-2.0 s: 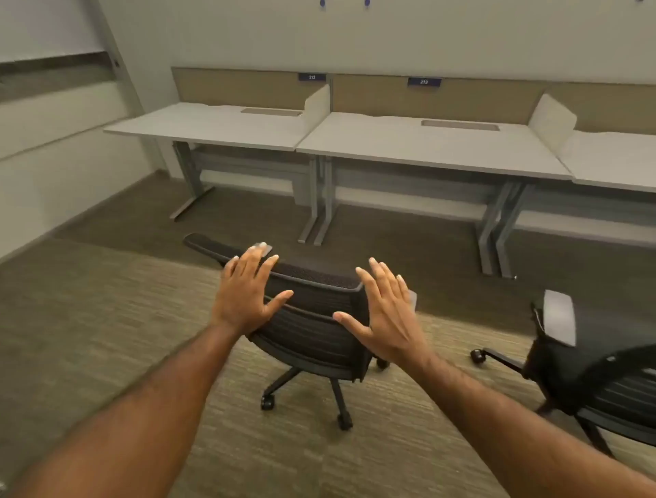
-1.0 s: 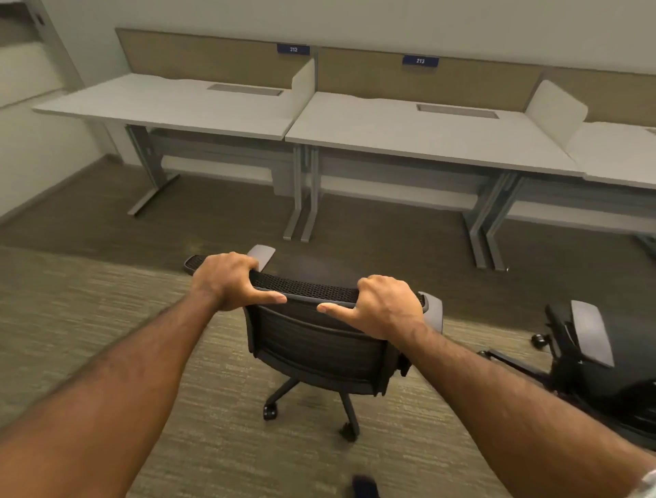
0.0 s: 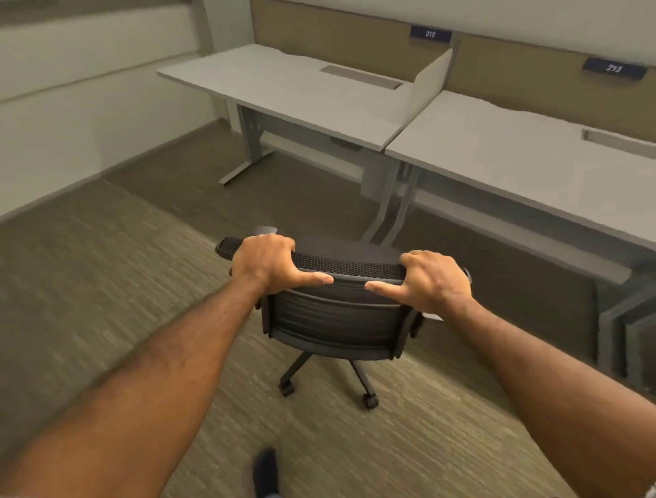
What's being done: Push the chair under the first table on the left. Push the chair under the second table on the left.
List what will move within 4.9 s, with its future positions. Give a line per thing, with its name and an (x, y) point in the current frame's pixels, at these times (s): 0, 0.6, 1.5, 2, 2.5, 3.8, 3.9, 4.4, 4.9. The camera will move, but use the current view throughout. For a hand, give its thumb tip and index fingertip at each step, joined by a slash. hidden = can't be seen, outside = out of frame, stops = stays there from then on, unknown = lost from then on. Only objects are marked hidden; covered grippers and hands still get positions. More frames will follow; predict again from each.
black mesh-back office chair: (334, 306) (284, 221) (256, 170) (237, 156) (225, 155) (243, 166) (243, 166) (243, 166) hidden
left hand: (332, 277)/(285, 265) (264, 168)/(239, 166) (224, 96)/(208, 101) (191, 80)/(183, 83) (170, 69)/(168, 71) (193, 55)/(219, 64) (203, 67)/(232, 69) (234, 158)/(272, 153) (261, 252)/(313, 256)
right hand: (367, 281)/(407, 279) (287, 167)/(320, 171) (241, 92)/(269, 105) (203, 76)/(231, 89) (182, 71)/(210, 80) (206, 80)/(237, 81) (211, 87)/(246, 89) (231, 176)/(278, 187) (253, 277)/(289, 313)

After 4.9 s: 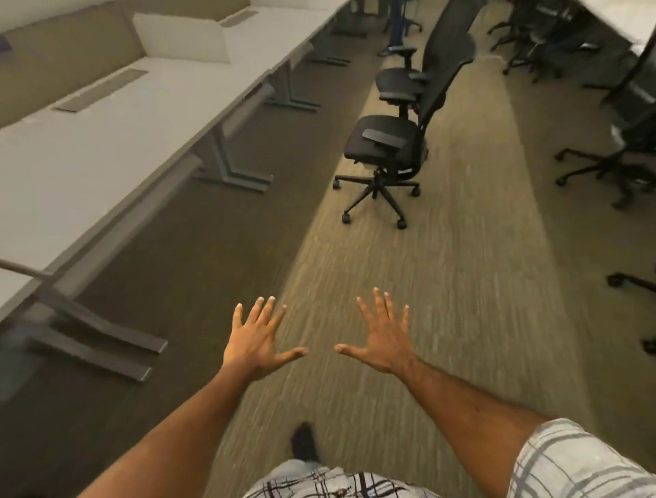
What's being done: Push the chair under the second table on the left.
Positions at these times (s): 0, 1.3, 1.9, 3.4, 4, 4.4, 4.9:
left hand: (310, 345)/(286, 301) (468, 167)/(451, 159) (506, 123)/(495, 111) (478, 48)/(455, 67) (476, 49)/(462, 64) (472, 50)/(458, 66) (452, 55)/(435, 72)
right hand: (340, 345)/(365, 294) (494, 174)/(520, 166) (532, 129)/(551, 122) (470, 34)/(460, 25) (473, 38)/(465, 44) (467, 38)/(460, 42) (446, 45)/(442, 47)

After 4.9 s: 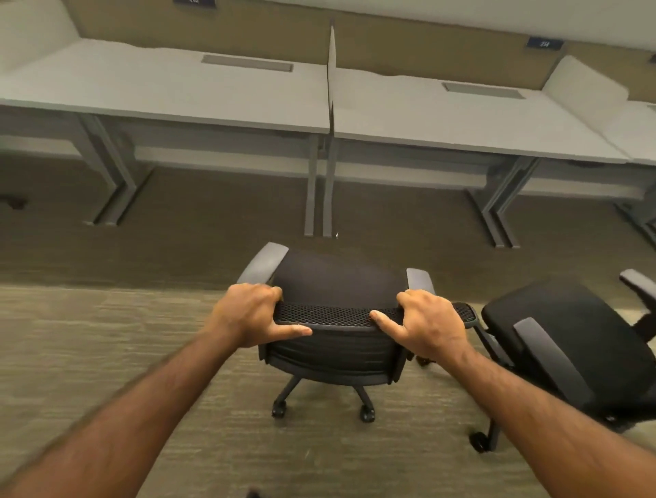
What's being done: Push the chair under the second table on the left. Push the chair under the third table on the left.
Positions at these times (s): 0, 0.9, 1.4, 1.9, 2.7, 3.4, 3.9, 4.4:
black mesh-back office chair: (333, 334) (253, 256) (208, 214) (157, 189) (95, 155) (50, 130) (19, 116) (13, 101)
left hand: (308, 330)/(271, 308) (214, 219)/(190, 214) (161, 170)/(147, 176) (80, 130)/(82, 146) (14, 103)/(21, 119) outside outside (55, 143)/(82, 134)
right hand: (373, 311)/(408, 317) (265, 201)/(292, 212) (200, 158)/(233, 171) (139, 125)/(175, 150) (76, 102)/(104, 119) (41, 93)/(64, 109) (41, 94)/(64, 104) (99, 162)/(128, 144)

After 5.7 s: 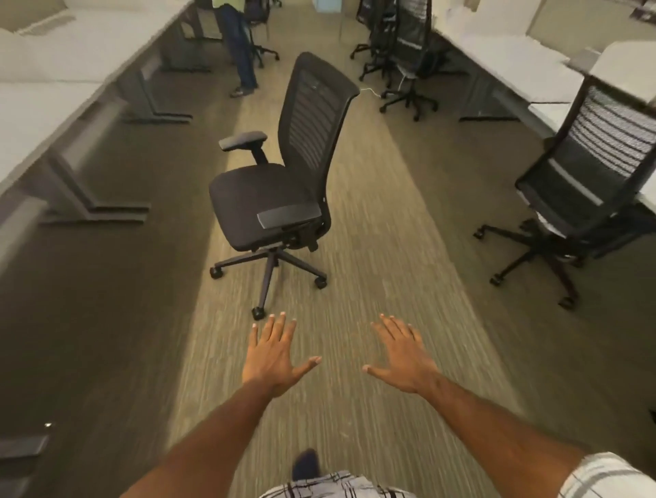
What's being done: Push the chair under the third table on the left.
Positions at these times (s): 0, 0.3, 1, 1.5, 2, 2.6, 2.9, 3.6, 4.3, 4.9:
black mesh-back office chair: (282, 195) (282, 195) (282, 195) (279, 186) (284, 197) (291, 192) (288, 191) (248, 186) (175, 201) (93, 219)
left hand: (319, 349)/(294, 310) (362, 274)/(340, 249) (383, 125)/(351, 121) (358, 77)/(328, 81) (357, 90)/(335, 85) (356, 83)/(338, 111) (343, 84)/(326, 111) (285, 85)/(262, 114) (187, 105)/(164, 138) (44, 137)/(42, 179)
right hand: (365, 357)/(377, 314) (395, 292)/(409, 263) (409, 156)/(410, 134) (385, 99)/(381, 83) (352, 76)/(342, 66) (338, 72)/(326, 82) (328, 70)/(318, 83) (269, 78)/(259, 88) (170, 87)/(164, 108) (63, 110)/(67, 135)

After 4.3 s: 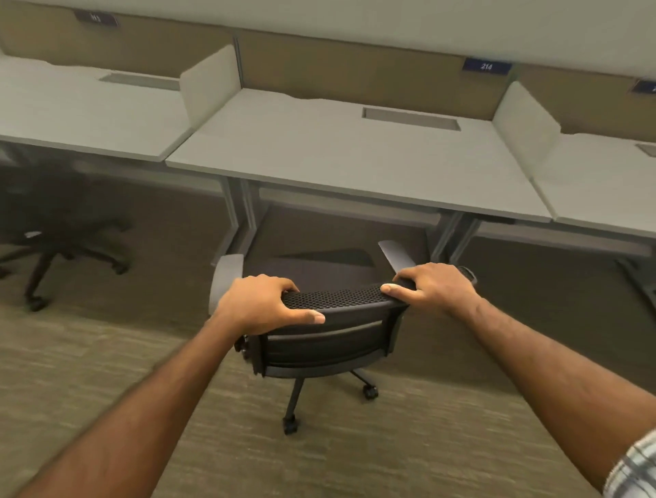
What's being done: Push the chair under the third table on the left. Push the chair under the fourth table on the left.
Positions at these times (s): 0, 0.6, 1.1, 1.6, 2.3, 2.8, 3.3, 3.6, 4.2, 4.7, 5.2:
black mesh-back office chair: (321, 323) (286, 250) (270, 221) (252, 211) (237, 214) (237, 214) (237, 214) (237, 214) hidden hidden hidden
left hand: (323, 314)/(300, 291) (255, 187)/(242, 202) (221, 155)/(216, 169) (208, 148)/(208, 161) (195, 168)/(195, 150) (122, 225)/(113, 199) outside outside outside outside outside
right hand: (383, 285)/(393, 286) (305, 189)/(325, 205) (269, 164)/(298, 182) (258, 160)/(284, 180) (258, 185)/(277, 161) (215, 220)/(231, 183) (25, 247)/(28, 199) outside outside outside outside

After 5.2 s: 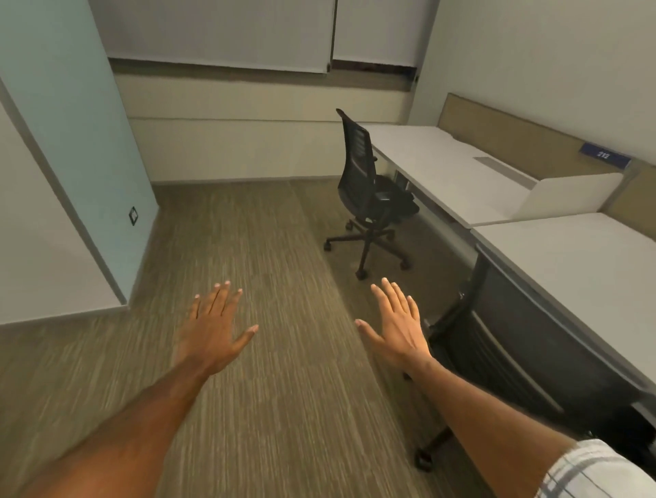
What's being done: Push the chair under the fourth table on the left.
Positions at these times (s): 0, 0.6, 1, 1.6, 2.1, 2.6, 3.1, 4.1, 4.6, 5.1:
black mesh-back office chair: (369, 195) (369, 195) (369, 195) (369, 195) (360, 197) (362, 203) (358, 202) (361, 209) (373, 212) (387, 220)
left hand: (255, 323)/(235, 288) (278, 208)/(266, 192) (289, 157)/(281, 153) (314, 108)/(313, 102) (340, 107)/(341, 101) (345, 112)/(348, 121) (339, 116)/(342, 122) (351, 118)/(356, 125) (365, 121)/(370, 129) (377, 129)/(381, 136)
right hand: (357, 319)/(374, 283) (338, 224)/(351, 210) (334, 171)/(346, 160) (345, 119)/(357, 115) (348, 119)/(358, 122) (348, 125)/(359, 132) (343, 119)/(353, 128) (355, 119)/(368, 137) (368, 124)/(377, 137) (381, 131)/(391, 139)

